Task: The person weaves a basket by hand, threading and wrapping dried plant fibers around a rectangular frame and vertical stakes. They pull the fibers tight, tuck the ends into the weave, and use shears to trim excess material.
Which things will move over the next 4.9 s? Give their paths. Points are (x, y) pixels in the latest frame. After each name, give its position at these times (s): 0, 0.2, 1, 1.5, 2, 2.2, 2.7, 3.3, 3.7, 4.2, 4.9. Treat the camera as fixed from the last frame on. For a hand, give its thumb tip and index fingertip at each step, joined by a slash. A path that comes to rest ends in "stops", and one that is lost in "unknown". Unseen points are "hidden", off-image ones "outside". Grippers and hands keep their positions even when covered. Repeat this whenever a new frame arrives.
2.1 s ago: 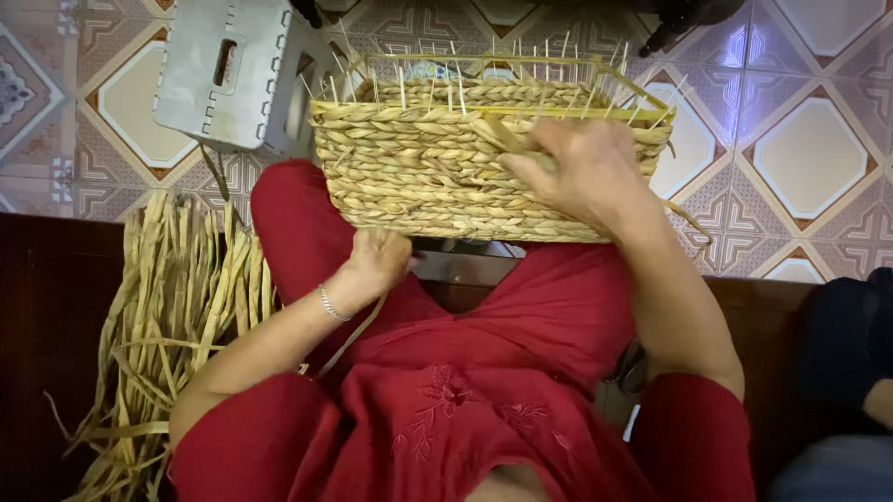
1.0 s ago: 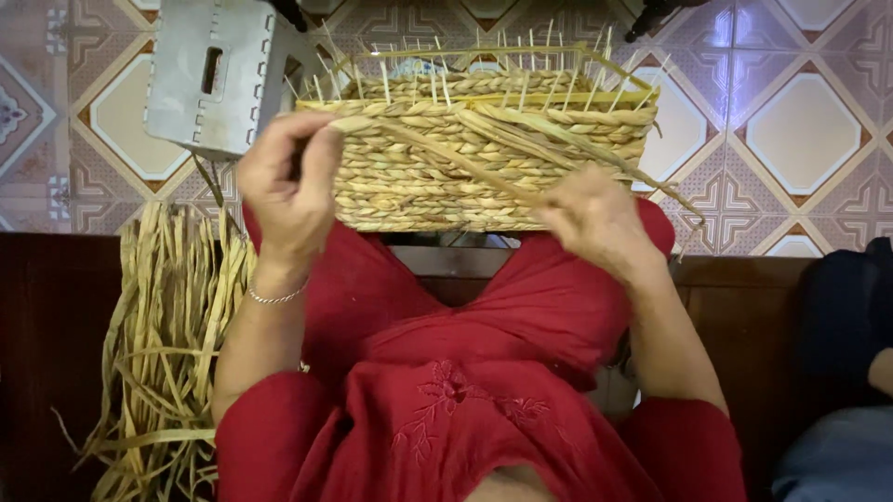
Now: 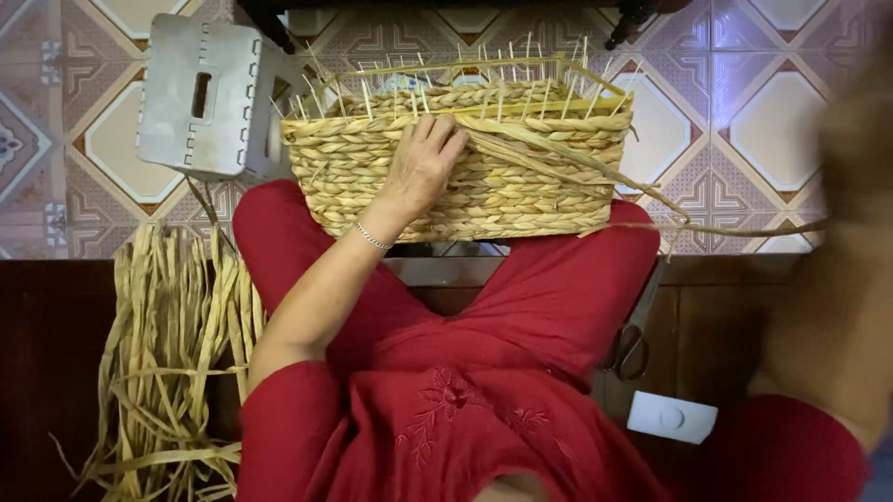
long dried fiber strand: (795, 230) (704, 132) (659, 170) (658, 205) (660, 179) (635, 172) (616, 183) (624, 136) (627, 145) (634, 151) (643, 147)
left hand: (449, 154)/(463, 130) (451, 149)/(461, 133) (456, 136)/(461, 125) (460, 139)/(492, 115) (495, 138)/(483, 124) (489, 137)/(474, 137) (490, 109)/(479, 100) (478, 112)/(491, 106) (493, 160)/(519, 117) (494, 137)/(489, 139) (480, 108)/(506, 84)
right hand: (783, 47)/(777, 19) (556, 115)/(544, 113) (492, 138)/(495, 127) (509, 165)/(518, 141) (524, 127)/(527, 124) (504, 130)/(534, 121) (537, 147)/(550, 156) (529, 165)/(536, 148) (498, 142)/(509, 130) (513, 131)/(544, 121) (532, 162)/(560, 145)

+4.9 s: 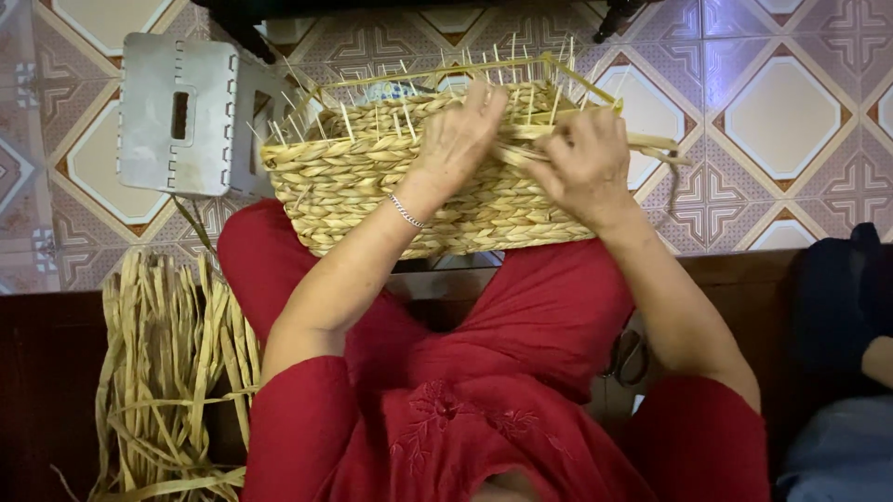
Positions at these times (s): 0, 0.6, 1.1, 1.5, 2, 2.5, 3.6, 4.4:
long dried fiber strand: (635, 142) (635, 156) (636, 134) (641, 181) (634, 174) hidden hidden hidden
left hand: (464, 109)/(490, 83) (511, 168)/(519, 146) (498, 156)/(496, 155) (503, 118)/(497, 106) (506, 123)/(513, 117) (535, 142)/(525, 131) (528, 123)/(525, 100) (541, 164)/(529, 146)
right hand: (520, 163)/(548, 145) (520, 125)/(526, 118) (519, 127)/(550, 128) (543, 138)/(558, 154) (542, 176)/(558, 164) (562, 122)/(570, 111) (549, 165)/(578, 137) (553, 123)/(559, 125)

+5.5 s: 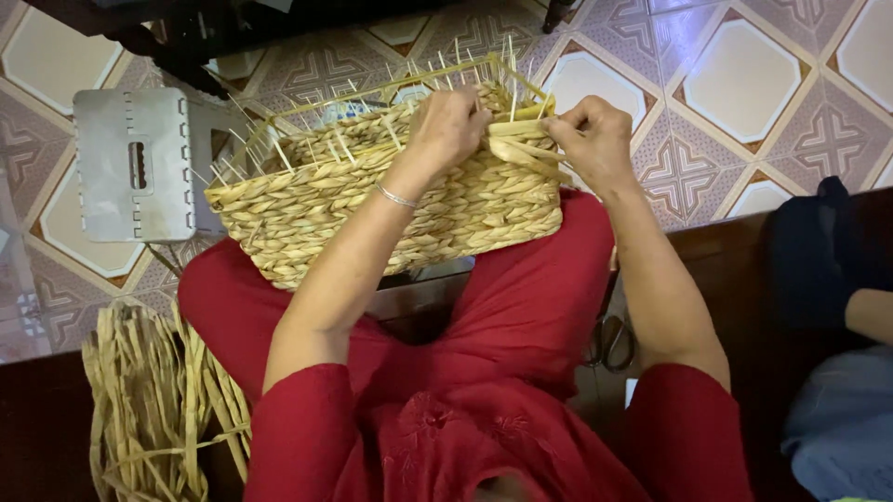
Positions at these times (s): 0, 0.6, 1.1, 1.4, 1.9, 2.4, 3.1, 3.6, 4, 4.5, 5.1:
rectangular woven basket: (388, 179) (375, 191) (383, 199) (378, 205) (357, 218) (357, 218) (360, 199) (365, 194) stops
long dried fiber strand: hidden hidden (174, 408) (174, 402) (251, 380) (432, 245) (602, 170) (650, 164) (658, 149) (672, 170) (676, 207)
flat dried fiber strip: hidden hidden hidden hidden hidden (291, 436) (333, 398) stops
left hand: (485, 117)/(469, 115) (457, 154)/(454, 118) (203, 366)/(176, 381) (181, 383)/(181, 395) (313, 310)/(319, 297) (456, 246)/(454, 230) (449, 158)/(445, 147) (453, 162)/(451, 161) (455, 139)/(468, 111) (463, 143)/(482, 134) (494, 159)/(489, 141)
right hand: (549, 122)/(564, 131) (559, 136)/(568, 142) (558, 131)/(561, 126) (568, 129)/(573, 124) (483, 203)/(470, 203) (477, 226)/(456, 210) (507, 145)/(506, 136) (473, 155)/(482, 148) (589, 150)/(606, 145) (515, 178)/(523, 170) (511, 142)/(526, 128)

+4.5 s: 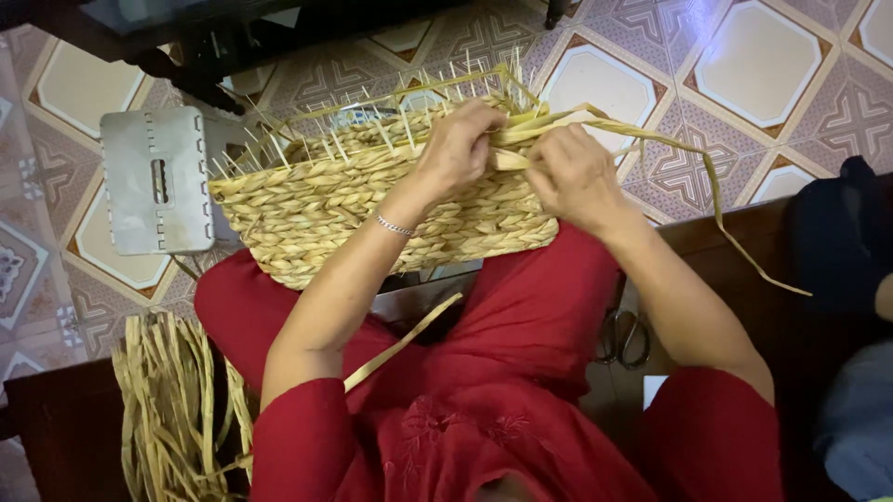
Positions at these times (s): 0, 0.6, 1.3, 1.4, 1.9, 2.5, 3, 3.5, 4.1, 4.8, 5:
long dried fiber strand: (691, 149) (695, 186) (671, 177) (661, 177) (710, 185) (633, 185) (621, 197) (646, 195) (672, 177) (769, 164) (709, 206)
left hand: (479, 135)/(497, 124) (509, 148)/(504, 129) (505, 117)/(509, 96) (509, 120)/(520, 108) (517, 166)/(534, 138) (520, 149)/(507, 150) (519, 111)/(505, 100) (518, 125)/(504, 107) (522, 118)/(522, 106) (518, 124)/(517, 122) (521, 126)/(513, 124)
right hand: (531, 166)/(539, 157) (526, 130)/(541, 116) (549, 153)/(563, 147) (542, 175)/(560, 146) (539, 118)/(537, 111) (536, 119)/(563, 113) (570, 124)/(584, 118) (606, 182)/(603, 166) (571, 194)/(567, 187) (591, 137)/(586, 128) (582, 130)/(580, 126)

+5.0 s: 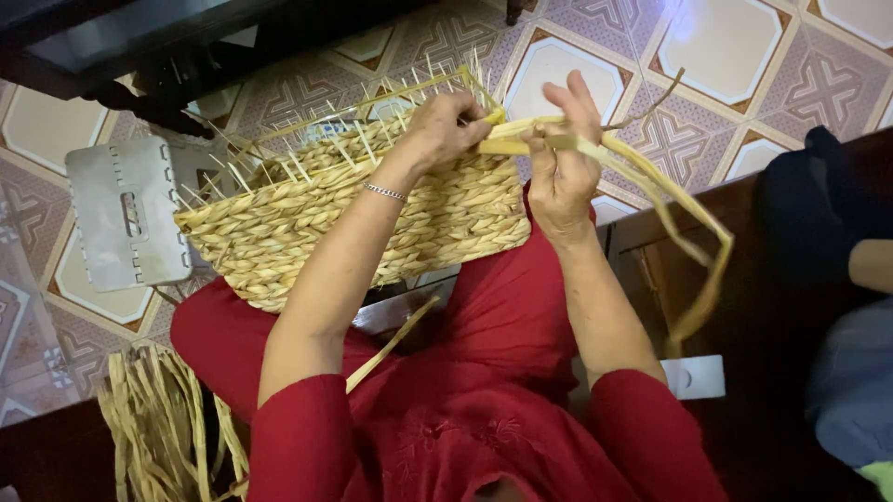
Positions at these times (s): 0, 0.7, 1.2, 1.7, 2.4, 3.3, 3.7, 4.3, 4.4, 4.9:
long dried fiber strand: (677, 188) (612, 199) (617, 218) (619, 222) (591, 193) (616, 219) (620, 214) (590, 200) stops
left hand: (487, 127)/(480, 126) (493, 134)/(489, 120) (487, 128)/(482, 132) (480, 128)/(487, 119) (493, 126)/(479, 110) (512, 169)/(514, 118) (500, 149)/(494, 111) (486, 150)/(501, 85) (478, 156)/(494, 88) (479, 154)/(490, 97)
right hand: (537, 127)/(536, 123) (500, 129)/(514, 112) (498, 134)/(497, 123) (484, 144)/(493, 132) (503, 123)/(498, 123) (509, 105)/(505, 111) (536, 89)/(537, 91) (541, 93)/(534, 86) (528, 107)/(524, 106) (624, 62)/(606, 67)

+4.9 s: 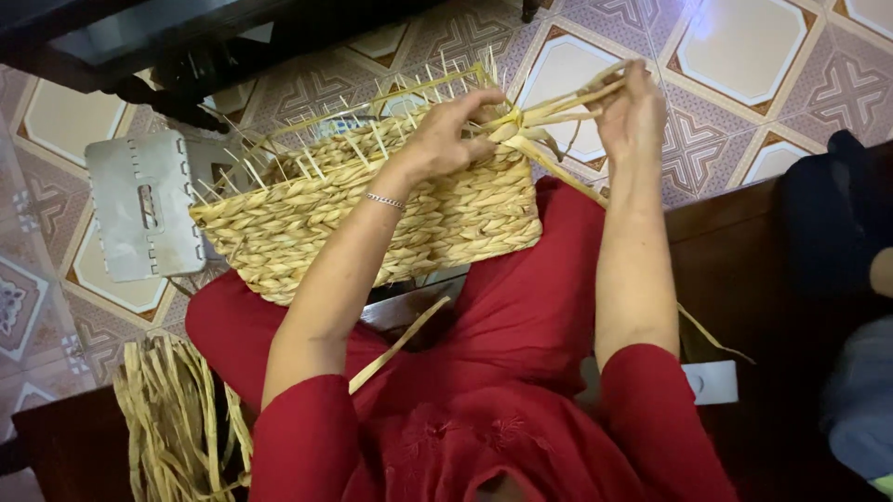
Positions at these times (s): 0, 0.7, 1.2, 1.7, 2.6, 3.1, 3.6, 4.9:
rectangular woven basket: (366, 190) (368, 193) (363, 192) (365, 197) (362, 196) (362, 207) (419, 268) (400, 238)
long dried fiber strand: (600, 199) (609, 218) (601, 207) (607, 221) (677, 143) (650, 206) (389, 274) hidden
left hand: (490, 152)/(503, 95) (493, 136)/(498, 111) (472, 79)/(472, 53) (522, 117)/(506, 126) (514, 107)/(510, 124) (498, 109)/(488, 125) (265, 216)/(276, 244) (361, 275)/(336, 263)
right hand: (642, 61)/(622, 65) (705, 66)/(686, 65) (533, 113)/(532, 108) (540, 112)/(552, 110) (555, 145)/(552, 121) (520, 131)/(519, 142) (393, 305)/(370, 285) (348, 230)/(357, 230)

